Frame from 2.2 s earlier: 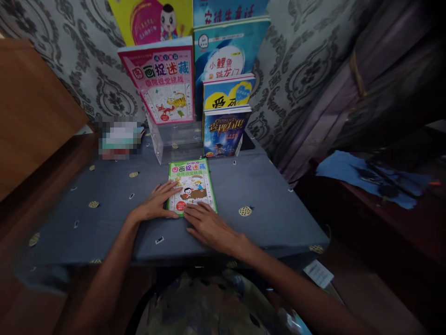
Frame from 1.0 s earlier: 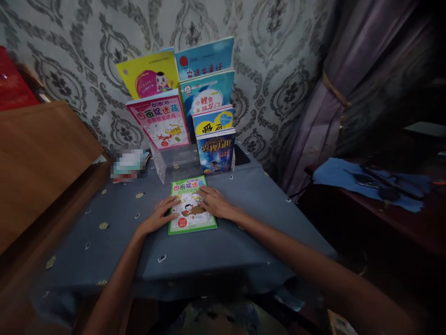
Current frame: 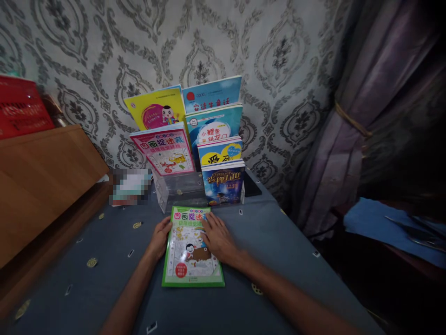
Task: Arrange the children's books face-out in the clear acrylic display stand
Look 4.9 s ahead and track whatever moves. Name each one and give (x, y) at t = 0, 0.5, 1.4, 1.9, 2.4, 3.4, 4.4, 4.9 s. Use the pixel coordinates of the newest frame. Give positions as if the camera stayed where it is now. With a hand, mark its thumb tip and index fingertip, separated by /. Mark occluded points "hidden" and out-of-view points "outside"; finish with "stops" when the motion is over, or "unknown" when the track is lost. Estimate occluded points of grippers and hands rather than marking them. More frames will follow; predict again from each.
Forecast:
green picture puzzle book: (192, 245) (188, 242) (181, 243) (168, 211) (170, 211) (156, 187) (163, 147) (165, 152)
left hand: (176, 222)/(175, 217) (171, 220)/(170, 215) (171, 226)/(172, 212) (162, 207)/(157, 197) (166, 216)/(161, 205) (147, 182)/(148, 175) (151, 160)/(152, 151) (151, 162)/(152, 158)
right hand: (202, 232)/(200, 220) (203, 227)/(204, 211) (197, 230)/(194, 225) (190, 211)/(190, 214) (191, 218)/(184, 213) (185, 185)/(174, 172) (185, 145)/(182, 142) (186, 143)/(180, 131)

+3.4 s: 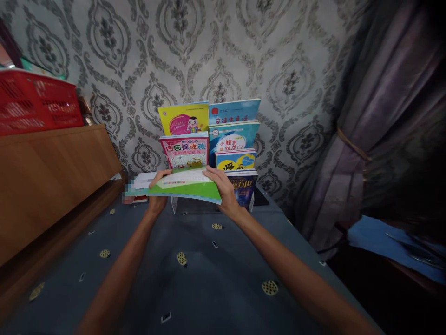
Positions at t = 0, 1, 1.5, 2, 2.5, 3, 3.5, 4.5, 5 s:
green picture puzzle book: (185, 183) (187, 151) stops
left hand: (172, 180)/(172, 174) (172, 162)/(173, 154) (171, 164)/(171, 160) (171, 164)/(171, 161) (172, 162)/(171, 159) (172, 162)/(171, 157) (171, 157)/(170, 156) (170, 162)/(169, 161) unknown
right hand: (207, 185)/(201, 172) (206, 151)/(203, 148) (207, 150)/(202, 138) (203, 159)/(205, 144) (200, 161)/(199, 143) (199, 164)/(196, 152) (200, 165)/(196, 154) (202, 179)/(195, 170) (173, 234)/(166, 235)

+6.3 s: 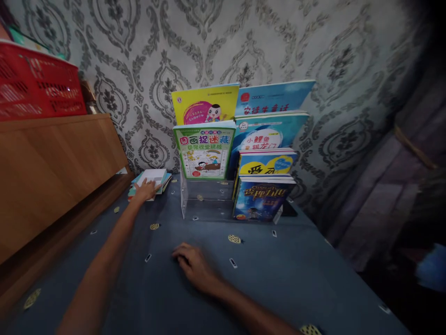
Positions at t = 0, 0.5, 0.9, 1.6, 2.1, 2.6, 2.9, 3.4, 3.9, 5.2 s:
thin white booklet: (152, 178) (149, 183) (147, 189) (158, 220) (158, 234) (161, 239) (165, 244) (191, 251) (200, 254) (203, 252)
left hand: (159, 186)/(159, 186) (147, 196)/(154, 186) (144, 203)/(154, 195) (163, 238)/(166, 232) (160, 217)/(160, 210) (160, 221)/(159, 214) (162, 226)/(161, 219) (171, 232)/(166, 232) (178, 236)/(172, 234) (190, 243)/(192, 231)
right hand: (179, 259)/(169, 260) (179, 258)/(169, 261) (179, 259)/(169, 262) (179, 258)/(169, 260) (197, 267)/(186, 269) (198, 270)/(187, 273) (196, 274)/(184, 274) (191, 282)/(181, 279) (194, 275)/(187, 271) (217, 246)/(214, 234)

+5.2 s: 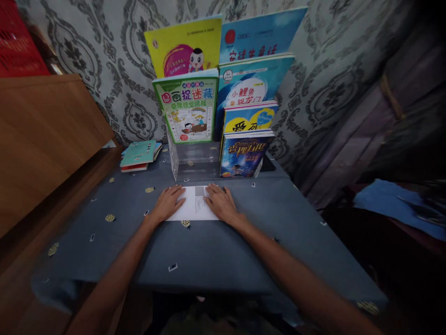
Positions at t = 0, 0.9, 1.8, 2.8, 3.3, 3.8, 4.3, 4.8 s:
thin white booklet: (194, 203) (193, 203) (195, 203) (198, 202) (190, 189) (183, 185) (184, 184) (186, 175)
left hand: (183, 198)/(185, 190) (178, 196)/(181, 190) (202, 222)/(200, 204) (189, 203)/(186, 213) (167, 187)/(163, 201) (159, 185)/(164, 197) (165, 190)/(167, 197) (167, 182)/(169, 187)
right hand: (206, 197)/(204, 189) (206, 197)/(204, 189) (206, 197)/(204, 191) (211, 189)/(214, 199) (210, 179)/(200, 193) (202, 194)/(197, 193) (204, 187)/(201, 191) (204, 180)/(200, 183)

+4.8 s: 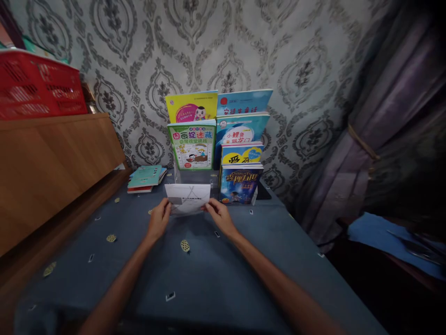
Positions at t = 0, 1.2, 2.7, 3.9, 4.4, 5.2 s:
thin white booklet: (188, 198) (192, 146) (193, 144) (193, 152) (193, 156) (194, 152)
left hand: (171, 204)/(173, 208) (176, 147)/(178, 150) (177, 142)/(180, 144) (175, 153)/(178, 155) (176, 155)/(177, 154) (173, 170)/(172, 167)
right hand: (204, 204)/(200, 206) (210, 148)/(206, 148) (207, 146)/(204, 145) (210, 159)/(206, 148) (211, 163)/(207, 151) (195, 208)/(186, 201)

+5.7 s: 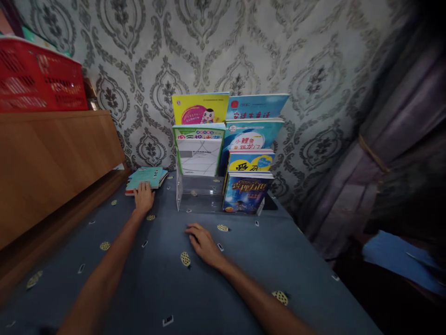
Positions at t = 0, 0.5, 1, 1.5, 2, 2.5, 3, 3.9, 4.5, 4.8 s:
teal paperback book: (145, 179) (145, 178) (144, 184) (145, 190) (147, 195) (153, 225) (156, 236) (192, 245) stops
left hand: (153, 191)/(151, 183) (151, 189)/(154, 181) (150, 196)/(152, 190) (148, 205)/(150, 198) (148, 213)/(150, 208) (161, 242)/(164, 242) (153, 212)/(151, 208) unknown
right hand: (191, 237)/(183, 232) (191, 237)/(183, 234) (189, 238)/(183, 235) (189, 237)/(183, 235) (190, 237)/(183, 235) (190, 236)/(182, 233) (190, 237)/(182, 232) (208, 228)/(202, 227) (210, 234)/(203, 226) (210, 234)/(204, 226)

